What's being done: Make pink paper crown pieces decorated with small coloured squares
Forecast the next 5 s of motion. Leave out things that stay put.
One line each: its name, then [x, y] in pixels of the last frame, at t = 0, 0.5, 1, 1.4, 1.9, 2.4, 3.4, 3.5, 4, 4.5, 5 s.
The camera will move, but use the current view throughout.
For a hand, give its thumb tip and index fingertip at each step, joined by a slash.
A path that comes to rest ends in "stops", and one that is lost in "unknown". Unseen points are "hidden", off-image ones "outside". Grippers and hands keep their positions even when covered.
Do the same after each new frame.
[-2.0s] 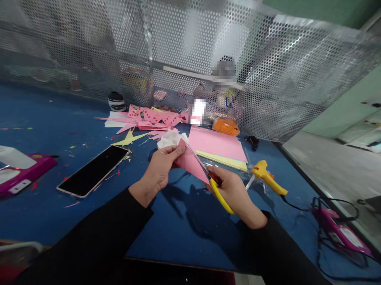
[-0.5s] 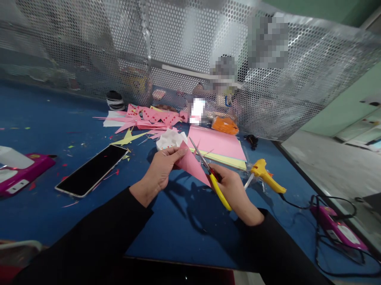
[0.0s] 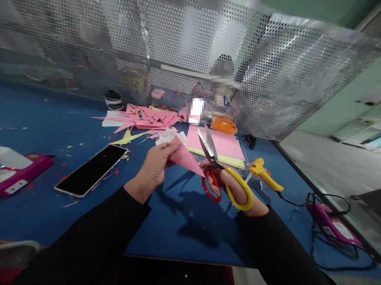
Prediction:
red and yellow handled scissors: [217, 168] [220, 152] [217, 156] [224, 155] stops
folded pink paper piece: [185, 158] [184, 156] [188, 161] [225, 148] [217, 153] [221, 151] [208, 156] [208, 155] [209, 174] [207, 167] [209, 179]
thin pink paper offcut: hidden [181, 181] [181, 181] [192, 174] [193, 167] [167, 91] hidden hidden hidden hidden hidden
left hand: [183, 144]/[180, 147] [181, 142]/[176, 143] [188, 149]/[185, 151] [197, 183]/[191, 171] [193, 178]/[190, 170] [151, 113]/[151, 115] [199, 156]/[194, 157] [199, 157]/[194, 155] [203, 167]/[201, 169] [207, 160]/[203, 171] [205, 172]/[204, 175]
right hand: [219, 171]/[201, 169] [213, 152]/[220, 151] [211, 150]/[209, 156] [227, 157]/[224, 165] [220, 162]/[218, 167] [225, 160]/[221, 165] [214, 165]/[211, 166] [212, 165]/[210, 167] [212, 167]/[209, 171] [212, 168]/[215, 177] [217, 166]/[215, 173]

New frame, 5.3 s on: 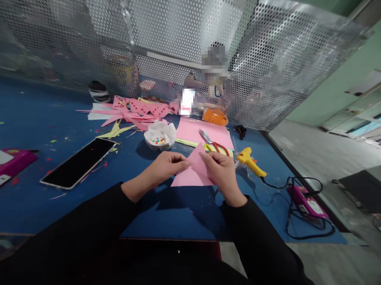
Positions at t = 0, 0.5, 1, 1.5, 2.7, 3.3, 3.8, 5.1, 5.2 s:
folded pink paper piece: [193, 170] [188, 154] [186, 158] [185, 180] stops
left hand: [193, 164]/[190, 169] [186, 150]/[181, 158] [169, 144]/[172, 137] [177, 196]/[181, 189] [177, 185]/[177, 190] [178, 185]/[175, 189] [179, 194]/[188, 187] [175, 192]/[178, 187] [177, 179]/[179, 179]
right hand: [201, 153]/[203, 164] [199, 153]/[197, 154] [197, 165]/[190, 161] [187, 194]/[183, 187] [192, 185]/[194, 189] [191, 186]/[194, 190] [195, 185]/[195, 185] [191, 197]/[187, 192] [190, 195]/[188, 194]

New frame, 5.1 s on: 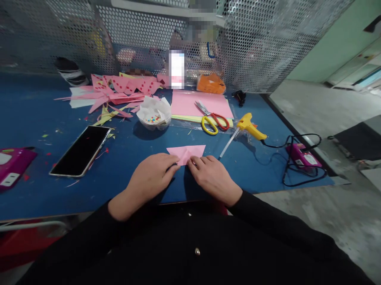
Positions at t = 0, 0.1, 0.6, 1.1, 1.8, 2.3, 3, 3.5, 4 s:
red and yellow handled scissors: [211, 116] [211, 116] [211, 116] [207, 117] [218, 110] [204, 124] [201, 127] [200, 128] [195, 140]
folded pink paper piece: [186, 154] [187, 154] [183, 143] [175, 130] [174, 127] [183, 131] [182, 134] [163, 117] hidden
left hand: [178, 165]/[181, 161] [178, 154]/[180, 153] [190, 140]/[185, 144] [178, 135]/[173, 133] [177, 130]/[172, 130] [183, 134]/[178, 135] [186, 141]/[181, 142] [169, 124]/[166, 124] unknown
right hand: [194, 168]/[190, 164] [193, 166]/[191, 166] [196, 153]/[187, 147] [206, 123]/[209, 117] [202, 115]/[208, 109] [190, 133]/[201, 124] [188, 135]/[198, 126] [193, 134]/[194, 128] [190, 149]/[189, 147]

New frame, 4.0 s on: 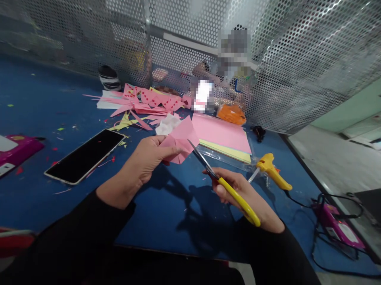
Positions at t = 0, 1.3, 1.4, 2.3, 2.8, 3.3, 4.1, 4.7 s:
red and yellow handled scissors: [217, 177] [212, 181] stops
right hand: [211, 188]/[204, 179] [205, 189]/[202, 189] [205, 190]/[204, 191] [202, 190]/[200, 189] [203, 191]/[200, 189] [203, 193]/[203, 192] [203, 191]/[200, 189] [201, 193]/[198, 188]

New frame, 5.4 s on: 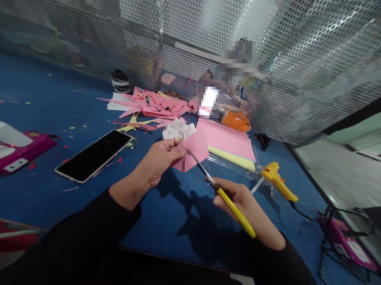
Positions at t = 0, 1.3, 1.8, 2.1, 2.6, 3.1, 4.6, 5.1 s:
red and yellow handled scissors: [216, 188] [219, 163] [219, 168] [235, 154] [218, 144] [222, 147] stops
folded pink paper piece: [192, 151] [192, 155] [192, 153] [189, 144] [192, 151] [196, 157] [194, 207] [202, 207]
left hand: [193, 151]/[191, 145] [197, 159]/[193, 152] [195, 155]/[192, 149] [191, 148]/[185, 142] [193, 154]/[190, 149] [197, 161]/[193, 153] [190, 188]/[193, 181] [199, 202]/[199, 202]
right hand: [209, 200]/[204, 192] [219, 163]/[223, 164] [217, 169]/[220, 172] [228, 155]/[231, 156] [224, 144]/[228, 140] [275, 180]/[282, 185] [211, 207]/[205, 200] [215, 215]/[208, 207]

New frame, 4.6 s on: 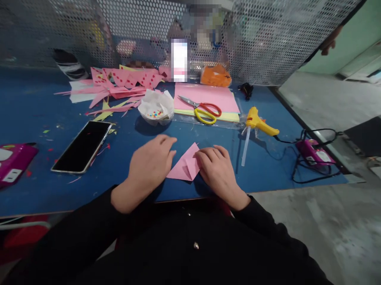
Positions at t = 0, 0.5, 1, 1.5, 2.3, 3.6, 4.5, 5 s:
folded pink paper piece: [186, 165] [193, 162] [194, 162] stops
left hand: [177, 150]/[179, 145] [189, 160]/[189, 160] [186, 161]/[189, 162] [190, 160]/[192, 166] [195, 159]/[191, 165] [195, 160]/[188, 164] [197, 178]/[196, 166] [197, 180]/[195, 166]
right hand: [201, 161]/[195, 157] [204, 164]/[198, 161] [202, 163]/[201, 164] [202, 163]/[200, 165] [202, 160]/[204, 165] [199, 175]/[199, 163] [201, 176]/[200, 164] [196, 179]/[196, 162]

